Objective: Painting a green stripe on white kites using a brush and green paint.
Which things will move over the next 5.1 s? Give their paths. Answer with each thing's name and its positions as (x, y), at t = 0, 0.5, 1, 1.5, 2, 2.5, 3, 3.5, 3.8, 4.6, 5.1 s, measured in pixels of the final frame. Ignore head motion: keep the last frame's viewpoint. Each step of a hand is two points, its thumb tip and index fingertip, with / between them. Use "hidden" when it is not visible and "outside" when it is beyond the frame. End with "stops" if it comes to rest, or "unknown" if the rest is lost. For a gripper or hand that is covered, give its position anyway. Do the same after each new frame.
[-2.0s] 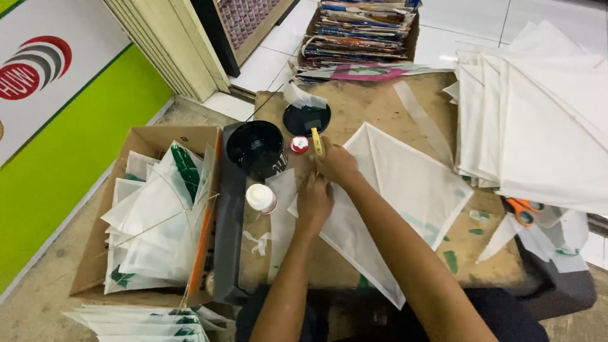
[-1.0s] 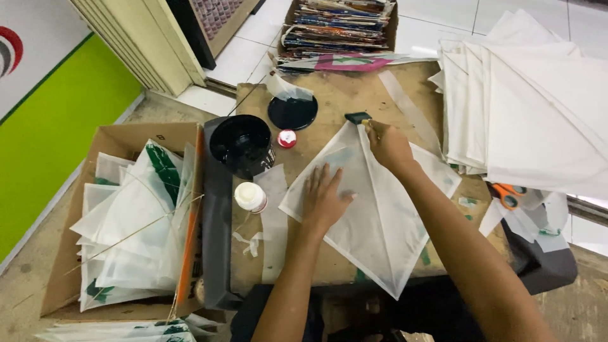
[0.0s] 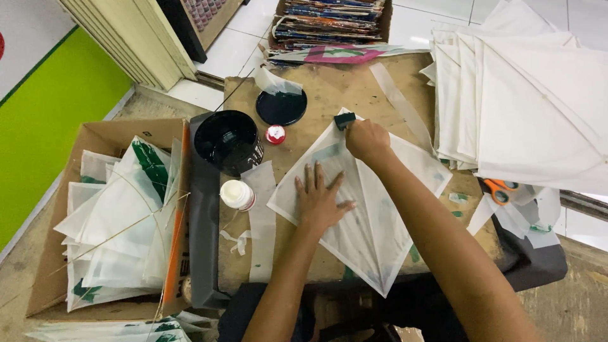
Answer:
foam brush with yellow handle: (350, 125) (350, 134) (354, 154) (359, 176) (363, 192) (367, 217) (374, 248) (382, 283) (402, 334) (292, 104) (302, 110)
white diamond kite: (361, 192) (360, 193) (358, 194) (359, 194) (360, 194) (363, 193) (364, 194) (364, 193) (362, 193) (368, 193) (373, 195)
left hand: (357, 201)/(342, 172) (357, 201)/(341, 172) (358, 202)/(342, 173) (346, 195)/(343, 174) (347, 194)/(342, 173) (347, 194)/(343, 172) (348, 194)/(343, 172) (347, 194)/(343, 172) (350, 195)/(342, 171) (309, 160)/(310, 153) (307, 180)/(295, 163)
right hand: (354, 134)/(355, 136) (354, 140)/(358, 145) (358, 164)/(364, 170) (367, 191)/(370, 197) (370, 208)/(371, 214) (373, 237)/(375, 239) (384, 272)/(381, 264) (393, 316)/(390, 299) outside (296, 109)/(302, 92) (380, 143)/(378, 138)

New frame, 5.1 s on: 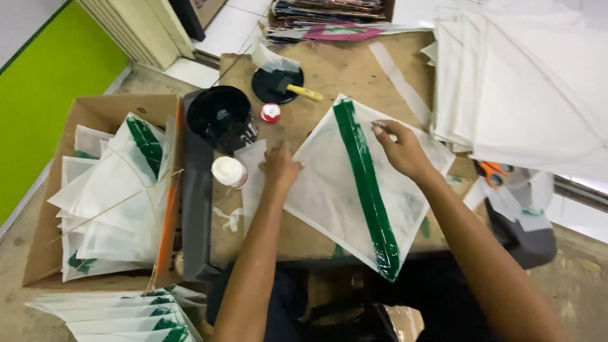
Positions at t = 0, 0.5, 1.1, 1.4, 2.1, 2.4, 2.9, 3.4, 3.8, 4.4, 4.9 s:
white diamond kite: (366, 181) (326, 143) (120, 233) outside outside outside outside outside stops
left hand: (300, 164)/(289, 147) (255, 137)/(260, 122) outside outside outside outside outside (5, 303)/outside (214, 196)/(214, 178) (461, 153)/(463, 142) (523, 165)/(525, 156)
right hand: (374, 128)/(372, 123) (427, 136)/(431, 118) (227, 236)/(211, 198) outside/(121, 339) outside/(173, 315) (177, 341)/(171, 317) outside/(162, 321) (134, 317)/(109, 302) (280, 184)/(281, 164) (534, 172)/(550, 149) (592, 189)/outside

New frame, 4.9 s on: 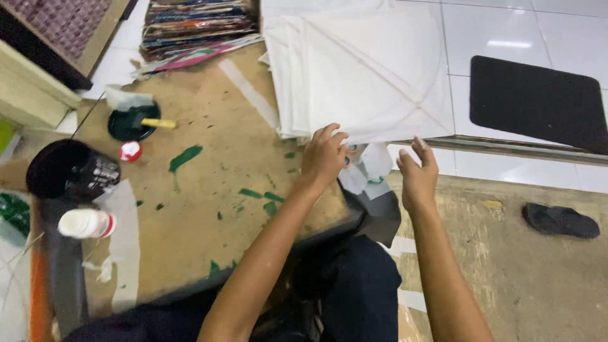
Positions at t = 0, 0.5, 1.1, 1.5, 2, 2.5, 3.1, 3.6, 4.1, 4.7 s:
white diamond kite: (375, 76) (375, 76) (379, 94) (327, 100) (234, 175) (225, 201) (225, 199) (228, 196) stops
left hand: (345, 147)/(347, 138) (357, 148)/(355, 137) (346, 151)/(352, 140) (270, 138)/(261, 120) (155, 203)/(134, 181) (197, 250)/(184, 214) (212, 224)/(200, 199) (180, 204)/(167, 183) (149, 169)/(148, 155) (149, 174)/(148, 161)
right hand: (403, 152)/(418, 139) (397, 138)/(406, 131) (391, 135)/(406, 119) (370, 151)/(403, 111) (286, 143)/(316, 83) (244, 146)/(243, 107) (230, 193)/(227, 160) (211, 171)/(210, 142) (171, 140)/(157, 118) (172, 126)/(165, 124)

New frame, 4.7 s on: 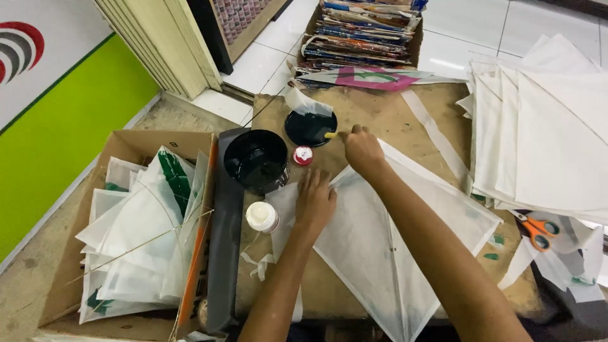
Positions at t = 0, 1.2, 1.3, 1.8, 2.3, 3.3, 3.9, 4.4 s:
foam brush with yellow handle: (328, 135) (385, 135) (402, 140) (419, 157) (404, 157) (384, 156) (381, 162) (382, 178)
left hand: (333, 190)/(330, 174) (342, 210)/(334, 187) (346, 215)/(338, 191) (350, 209)/(343, 189) (364, 211)/(351, 187) (371, 219)/(357, 188) stops
right hand: (347, 143)/(339, 139) (405, 153)/(400, 155) (423, 161)/(418, 161) (442, 179)/(439, 179) (412, 174)/(413, 166) (387, 175)/(384, 164) (383, 180)/(380, 170) (382, 196)/(380, 185)

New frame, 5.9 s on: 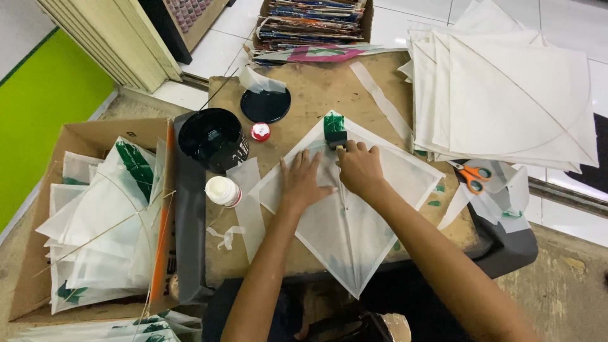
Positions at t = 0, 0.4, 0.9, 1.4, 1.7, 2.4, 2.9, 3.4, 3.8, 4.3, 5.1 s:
foam brush with yellow handle: (339, 146) (340, 161) (342, 165) (362, 146) (355, 154) (351, 158) (351, 161) (352, 172) (363, 204) (376, 216) (362, 183)
white diamond kite: (346, 196) (345, 197) (339, 202) (359, 197) (360, 197) (361, 194) stops
right hand: (341, 164)/(339, 153) (339, 179)/(339, 170) (343, 181)/(341, 170) (368, 164)/(366, 152) (358, 170)/(354, 159) (352, 174)/(349, 166) (353, 178)/(350, 168) (356, 190)/(353, 181) (367, 226)/(364, 215) (382, 236)/(379, 224) (370, 191)/(363, 186)

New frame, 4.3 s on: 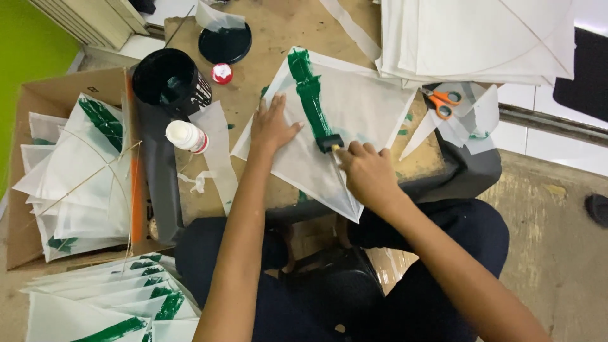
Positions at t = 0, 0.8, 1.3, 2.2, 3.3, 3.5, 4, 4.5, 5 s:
foam brush with yellow handle: (335, 148) (322, 117) (342, 173) (337, 153) (343, 151) (340, 147) (339, 147) (333, 132) (334, 153)
right hand: (341, 167)/(339, 156) (330, 125)/(325, 121) (348, 194)/(346, 185) (343, 172)/(340, 163) (350, 169)/(350, 156) (349, 161)/(346, 151) (351, 154)/(349, 151) (333, 134)/(339, 131) (339, 162)/(345, 167)

